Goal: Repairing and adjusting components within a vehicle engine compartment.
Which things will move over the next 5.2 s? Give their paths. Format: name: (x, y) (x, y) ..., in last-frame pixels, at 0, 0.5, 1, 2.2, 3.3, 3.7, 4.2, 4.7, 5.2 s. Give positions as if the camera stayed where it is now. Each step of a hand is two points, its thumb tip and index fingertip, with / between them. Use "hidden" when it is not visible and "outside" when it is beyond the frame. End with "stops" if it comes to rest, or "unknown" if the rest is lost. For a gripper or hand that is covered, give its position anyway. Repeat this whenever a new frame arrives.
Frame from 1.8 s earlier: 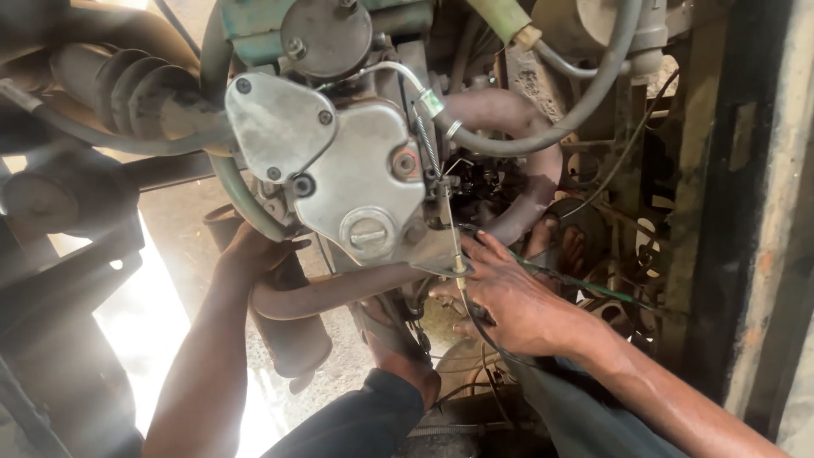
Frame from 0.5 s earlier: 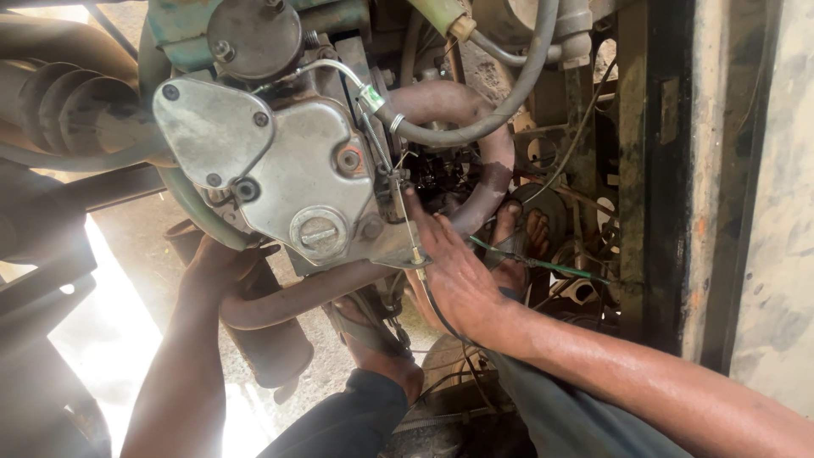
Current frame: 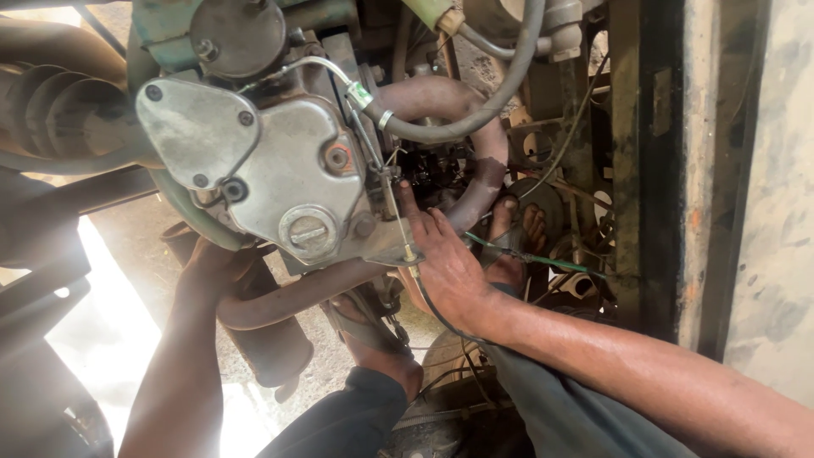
left hand: (261, 234)/(259, 210) (266, 249)/(259, 214) (264, 248)/(257, 214) (263, 247)/(263, 219) (263, 250)/(257, 217) (231, 286)/(233, 282) outside/(370, 385) outside/(367, 389) outside/(377, 393)
right hand: (397, 268)/(388, 226) (398, 270)/(401, 223) (399, 265)/(407, 221) (411, 274)/(394, 233) (401, 265)/(394, 210) (410, 257)/(388, 207) (404, 250)/(390, 209) (407, 253)/(387, 213) (410, 255)/(398, 223)

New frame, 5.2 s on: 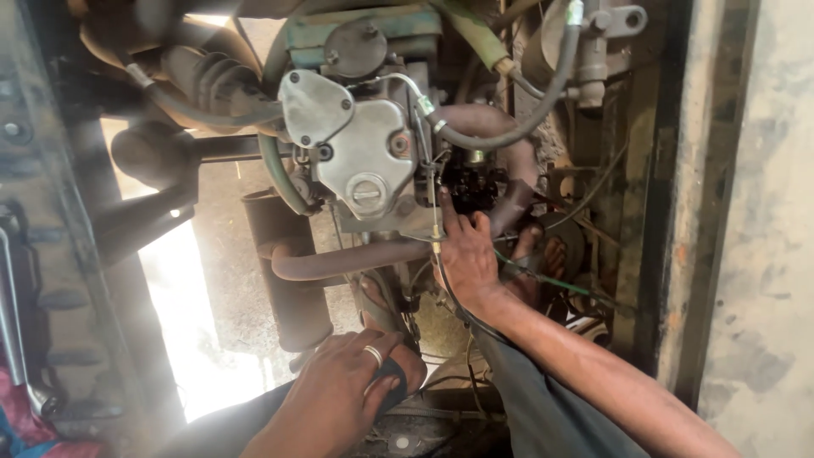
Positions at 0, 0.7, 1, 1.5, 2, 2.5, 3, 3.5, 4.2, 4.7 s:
left hand: (389, 384)/(395, 333) (382, 365)/(384, 322) (363, 338)/(357, 313) (327, 205)/(319, 191) (343, 193)/(343, 180) (337, 191)/(342, 182) (330, 181)/(345, 175) (348, 188)/(358, 182) (339, 200)/(341, 192) (338, 225)/(341, 222)
right hand: (442, 250)/(438, 222) (444, 243)/(445, 226) (443, 240)/(440, 204) (433, 254)/(432, 224) (434, 239)/(430, 215) (433, 243)/(426, 208) (437, 239)/(438, 194) (444, 243)/(433, 200) stops

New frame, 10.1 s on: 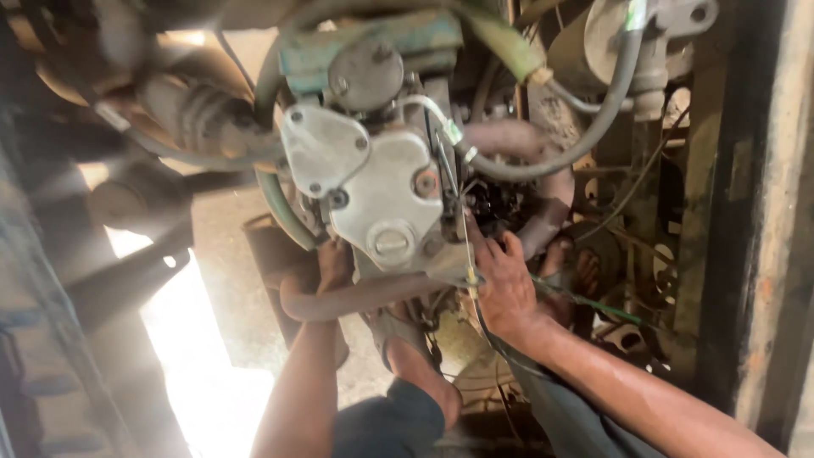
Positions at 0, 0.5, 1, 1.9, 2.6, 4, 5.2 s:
left hand: (344, 233)/(352, 240) (342, 242)/(350, 248) (342, 233)/(344, 233) (345, 243)/(350, 238) (348, 246)/(354, 253) (453, 283)/(424, 286) (469, 276)/(441, 285)
right hand: (464, 283)/(457, 232) (459, 293)/(459, 235) (468, 281)/(453, 242) (476, 289)/(461, 251) (474, 290)/(464, 248) (477, 276)/(474, 235) (472, 279)/(472, 256)

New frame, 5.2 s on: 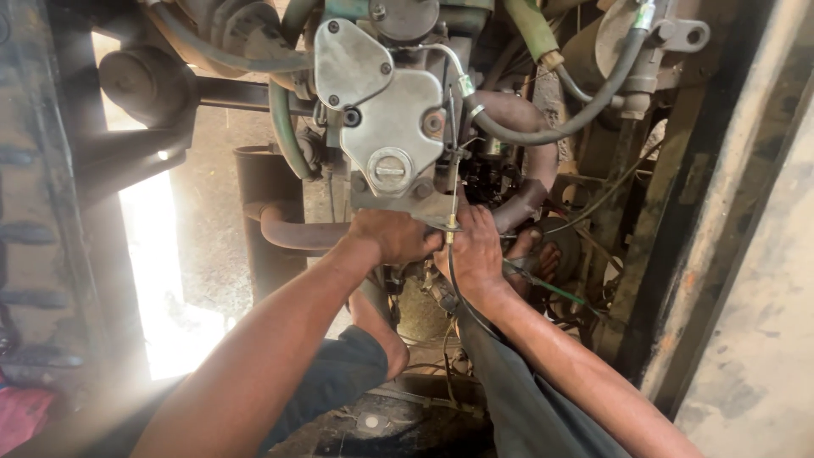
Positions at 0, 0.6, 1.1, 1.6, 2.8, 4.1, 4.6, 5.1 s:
left hand: (441, 234)/(413, 241) (439, 234)/(411, 242) (440, 237)/(412, 239) (424, 248)/(406, 249) (435, 241)/(458, 173) (441, 237)/(434, 193) (441, 235)/(463, 175) (436, 238)/(423, 225)

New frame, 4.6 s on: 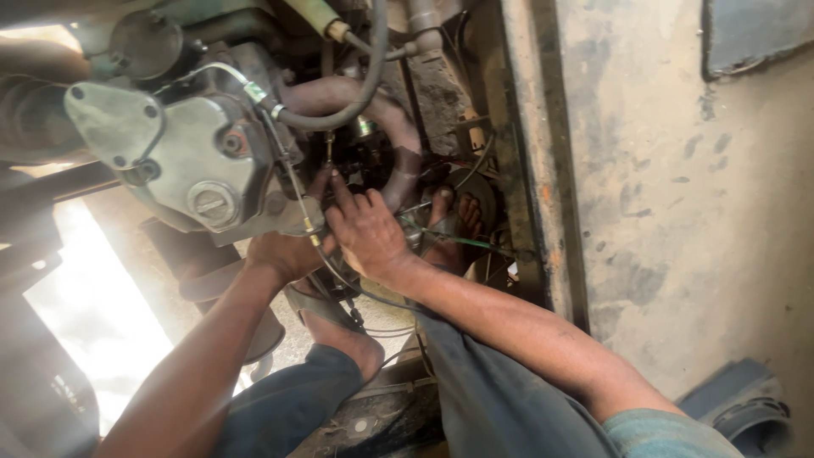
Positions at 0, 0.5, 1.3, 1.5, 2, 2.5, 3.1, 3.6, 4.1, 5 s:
left hand: (330, 231)/(325, 167) (332, 235)/(322, 226) (335, 235)/(317, 252) (333, 237)/(316, 253) (334, 239)/(318, 243) (333, 239)/(322, 227) (323, 241)/(320, 211) (327, 245)/(326, 229) (322, 249)/(324, 232) (332, 234)/(324, 234)
right hand: (335, 236)/(340, 215) (335, 237)/(340, 215) (344, 244)/(332, 221) (345, 246)/(329, 203) (339, 236)/(337, 218) (342, 245)/(329, 221) (322, 239)/(314, 220) (318, 247)/(305, 223) (320, 242)/(319, 220) (331, 232)/(320, 216)

